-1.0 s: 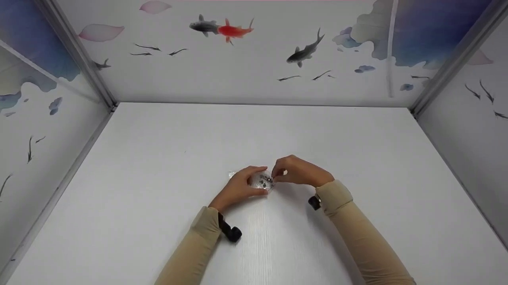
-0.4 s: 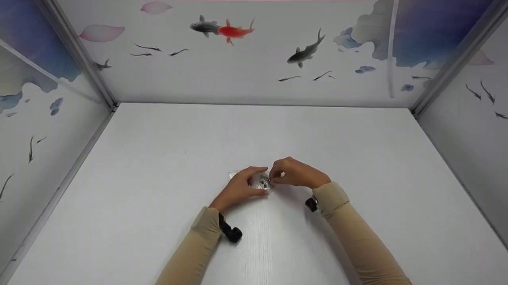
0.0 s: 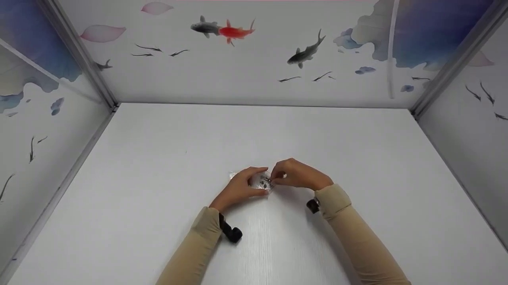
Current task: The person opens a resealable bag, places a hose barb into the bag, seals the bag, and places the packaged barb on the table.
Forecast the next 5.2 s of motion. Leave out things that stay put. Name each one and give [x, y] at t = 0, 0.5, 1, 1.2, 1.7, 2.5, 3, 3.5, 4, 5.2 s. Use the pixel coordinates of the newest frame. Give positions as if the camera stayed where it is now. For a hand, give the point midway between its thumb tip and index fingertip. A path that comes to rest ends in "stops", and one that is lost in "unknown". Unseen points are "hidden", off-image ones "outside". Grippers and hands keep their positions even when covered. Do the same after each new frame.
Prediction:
clear resealable bag of small metal hose barbs: [258, 182] [260, 185] [260, 186] [260, 186] [260, 192] [272, 182] [275, 169] [279, 173] stops
left hand: [272, 181] [268, 170] [269, 170] [270, 171] [267, 171] [264, 160] [264, 154] [268, 158] [268, 158] [274, 159]
right hand: [276, 184] [278, 192] [277, 198] [277, 196] [283, 189] [291, 166] [296, 158] [299, 158] [299, 158] [296, 161]

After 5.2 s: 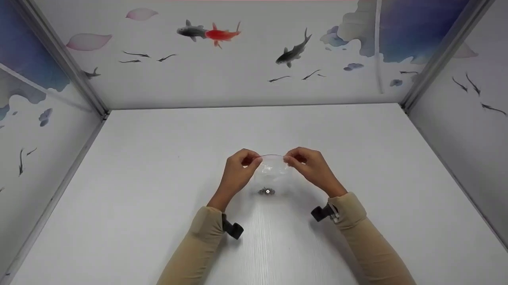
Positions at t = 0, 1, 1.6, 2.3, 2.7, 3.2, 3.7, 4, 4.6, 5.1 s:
clear resealable bag of small metal hose barbs: [273, 175] [272, 176] [272, 176] [272, 178] [273, 178] [273, 177] [273, 178] [274, 182] [276, 189] [272, 179]
left hand: [265, 160] [268, 162] [269, 162] [274, 166] [275, 166] [273, 164] [267, 165] [267, 172] [266, 176] [261, 154]
right hand: [288, 161] [283, 163] [284, 163] [279, 167] [279, 166] [281, 165] [289, 166] [296, 172] [297, 178] [291, 159]

